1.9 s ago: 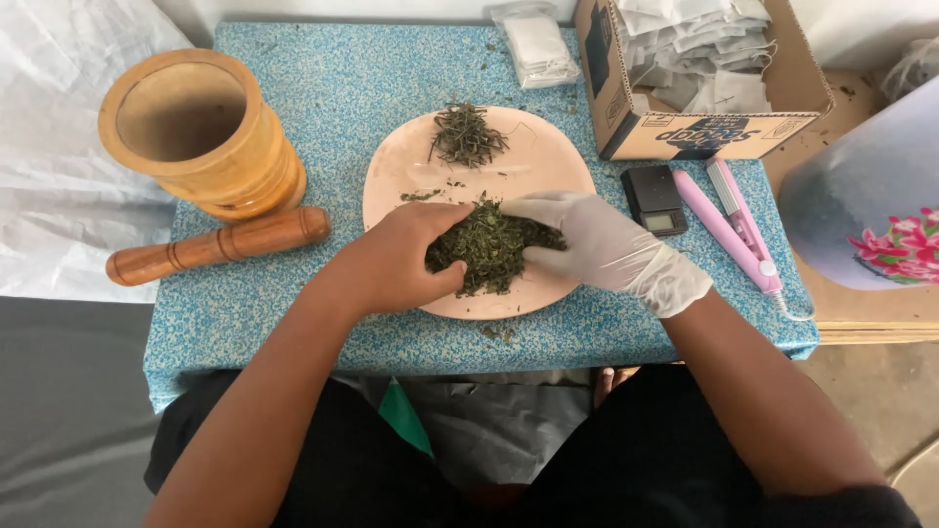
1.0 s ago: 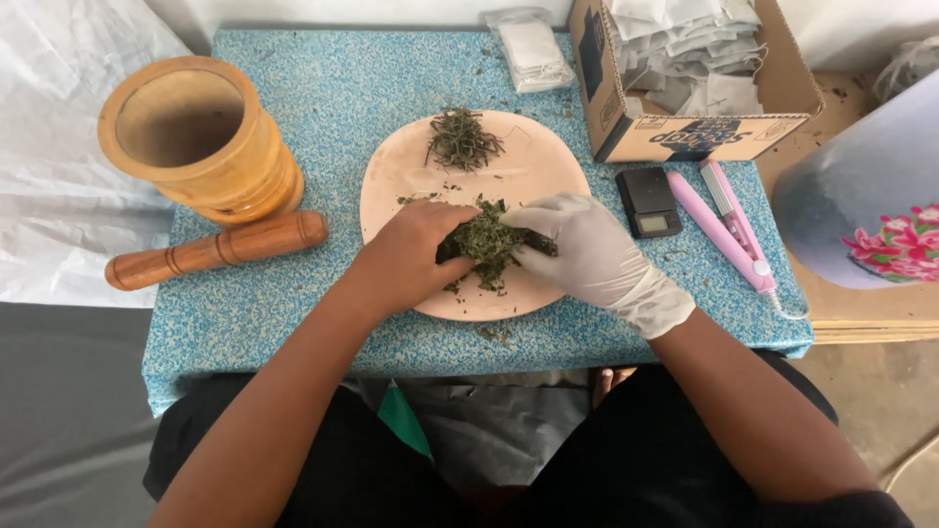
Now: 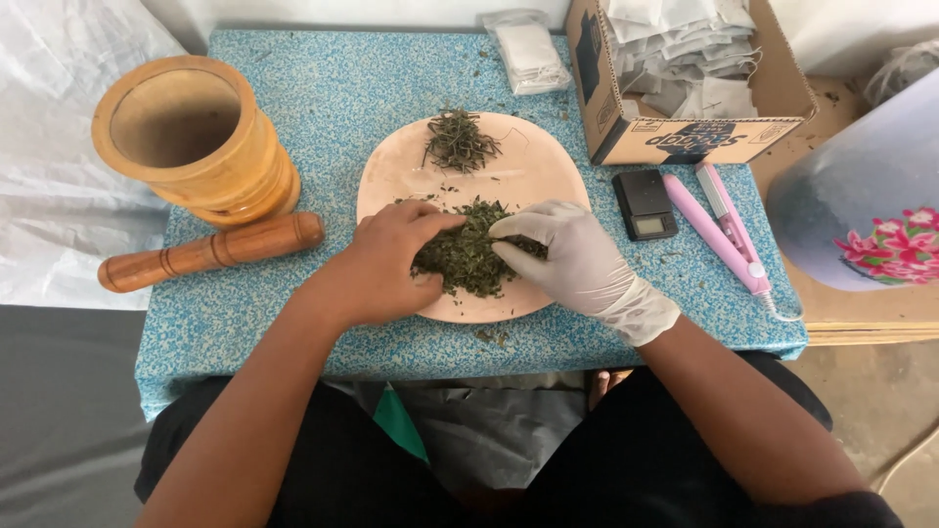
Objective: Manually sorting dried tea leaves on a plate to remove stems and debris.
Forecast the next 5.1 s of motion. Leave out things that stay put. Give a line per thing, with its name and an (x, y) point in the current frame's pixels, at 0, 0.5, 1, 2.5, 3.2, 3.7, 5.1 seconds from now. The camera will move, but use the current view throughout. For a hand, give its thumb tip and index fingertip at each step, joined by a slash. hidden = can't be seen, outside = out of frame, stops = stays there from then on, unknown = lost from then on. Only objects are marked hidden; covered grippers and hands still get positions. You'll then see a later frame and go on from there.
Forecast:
left hand: (441, 279)/(460, 223) (473, 250)/(477, 237) (481, 241)/(486, 233) (462, 217)/(477, 215) (474, 238)/(477, 230) (474, 265)/(476, 254) (476, 245)/(479, 192)
right hand: (501, 248)/(495, 237) (496, 237)/(496, 221) (496, 244)/(493, 232) (497, 220)/(495, 219) (495, 222)/(498, 218) (482, 144)/(483, 143) (497, 239)/(493, 227)

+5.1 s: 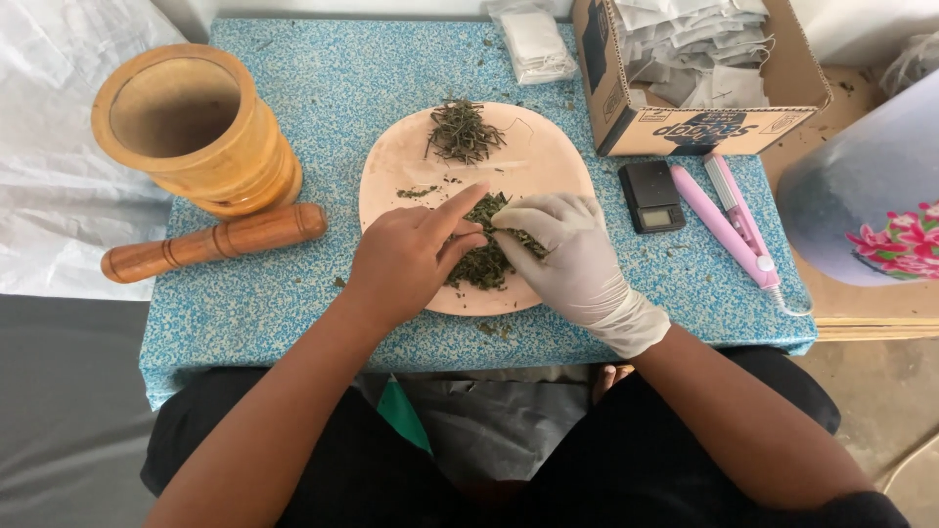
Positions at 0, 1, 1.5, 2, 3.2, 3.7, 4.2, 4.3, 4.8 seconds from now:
left hand: (478, 238)/(481, 185) (481, 238)/(491, 173) (473, 241)/(481, 207) (476, 266)/(476, 212) (438, 224)/(454, 212) (443, 217)/(454, 210) (458, 226)/(468, 218) stops
right hand: (499, 233)/(495, 220) (499, 227)/(488, 226) (504, 210)/(505, 208) (486, 113)/(484, 115) (520, 208)/(512, 204) (524, 212)/(514, 206) (520, 214)/(517, 196) stops

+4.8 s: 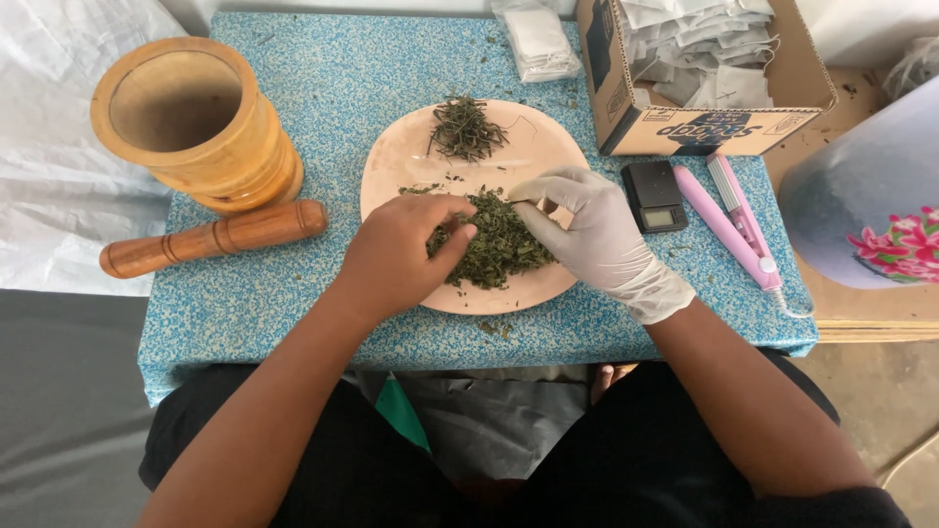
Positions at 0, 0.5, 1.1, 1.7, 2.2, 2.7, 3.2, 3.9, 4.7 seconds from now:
left hand: (464, 228)/(470, 211) (464, 214)/(467, 208) (470, 220)/(477, 221) (460, 208)/(467, 207) (462, 220)/(465, 218) (435, 264)/(430, 222) (434, 244)/(448, 222) (480, 271)/(472, 202) (447, 240)/(450, 235)
right hand: (521, 208)/(514, 194) (514, 212)/(511, 206) (496, 222)/(493, 213) (497, 206)/(493, 201) (498, 228)/(497, 213) (545, 256)/(521, 213) (532, 240)/(514, 221) (513, 268)/(507, 213) (507, 247)/(510, 236)

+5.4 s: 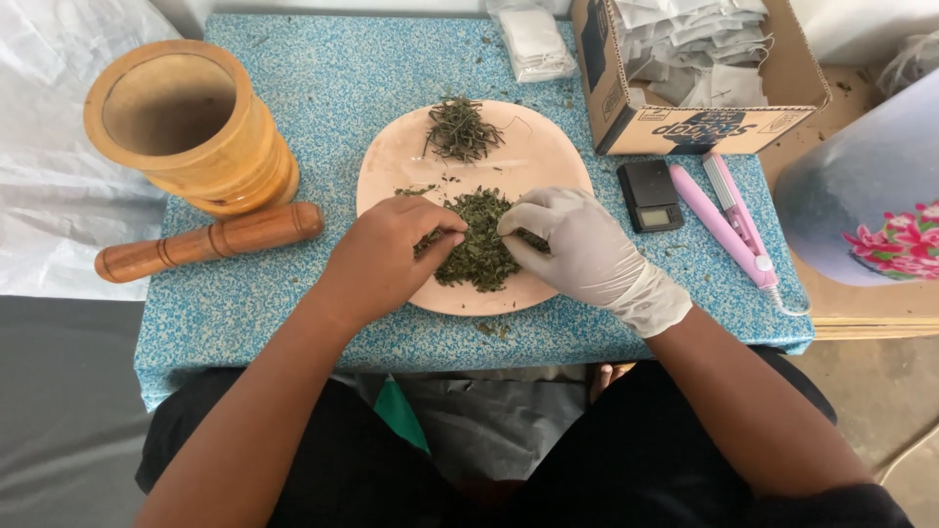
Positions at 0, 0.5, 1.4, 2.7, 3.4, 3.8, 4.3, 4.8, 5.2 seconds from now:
left hand: (451, 238)/(459, 232) (456, 241)/(469, 211) (467, 240)/(472, 213) (467, 236)/(463, 216) (467, 239)/(461, 214) (471, 243)/(468, 214) (462, 233)/(467, 228) (455, 232)/(471, 222) (455, 230)/(469, 218)
right hand: (509, 239)/(507, 236) (506, 236)/(501, 219) (499, 237)/(489, 201) (488, 234)/(481, 222) (495, 230)/(491, 231) (487, 225)/(485, 226) (500, 203)/(499, 200) (476, 119)/(477, 122) (482, 128)/(473, 112)

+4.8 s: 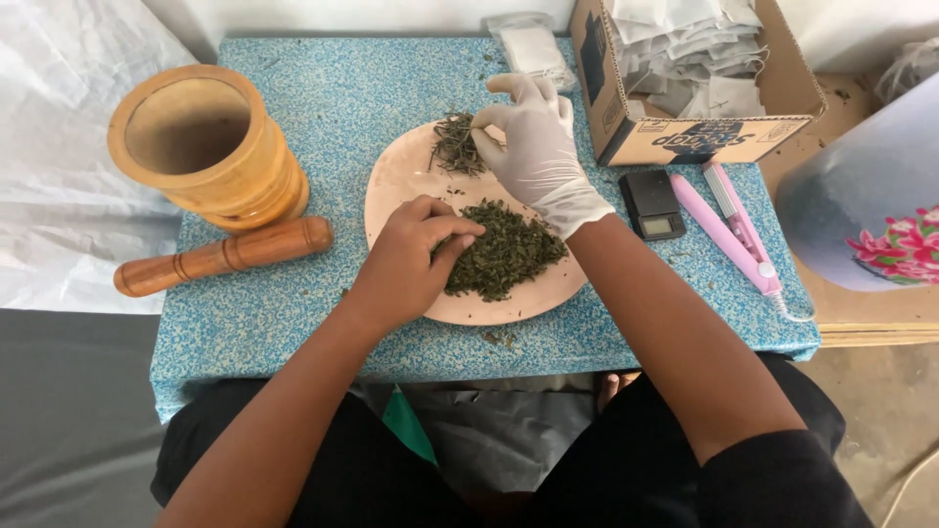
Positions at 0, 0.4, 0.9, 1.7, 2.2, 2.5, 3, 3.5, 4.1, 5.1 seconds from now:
left hand: (463, 244)/(479, 235) (463, 242)/(477, 230) (470, 234)/(451, 220) (485, 249)/(475, 213) (489, 277)/(477, 219) (491, 298)/(463, 196) (493, 292)/(468, 221) (441, 273)/(438, 250) (438, 250)/(442, 244) (456, 240)/(461, 235)
right hand: (482, 135)/(484, 138) (488, 144)/(479, 129) (486, 248)/(478, 225) (496, 226)/(493, 220) (478, 137)/(476, 137) (477, 135)/(460, 97) (535, 230)/(499, 216) (541, 253)/(510, 228) (535, 251)/(517, 233) (536, 252)/(530, 234)

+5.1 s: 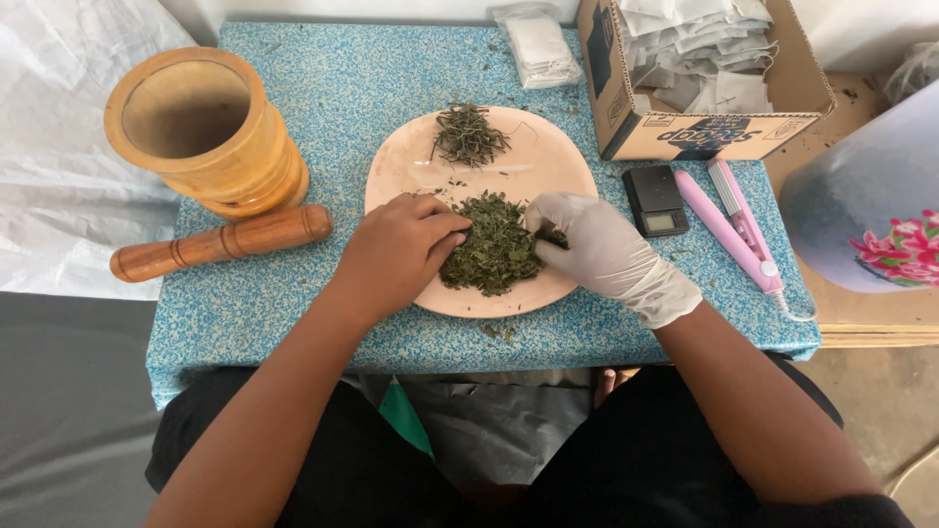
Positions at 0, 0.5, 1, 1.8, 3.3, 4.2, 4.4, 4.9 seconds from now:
left hand: (459, 232)/(464, 227) (465, 232)/(469, 219) (489, 241)/(492, 231) (493, 233)/(488, 235) (477, 231)/(478, 226) (474, 242)/(479, 239) (472, 239)/(476, 235) (467, 247)/(468, 241)
right hand: (540, 245)/(534, 227) (534, 227)/(525, 226) (513, 241)/(510, 226) (513, 238)/(508, 222) (505, 229)/(505, 222) (510, 233)/(511, 228) stops

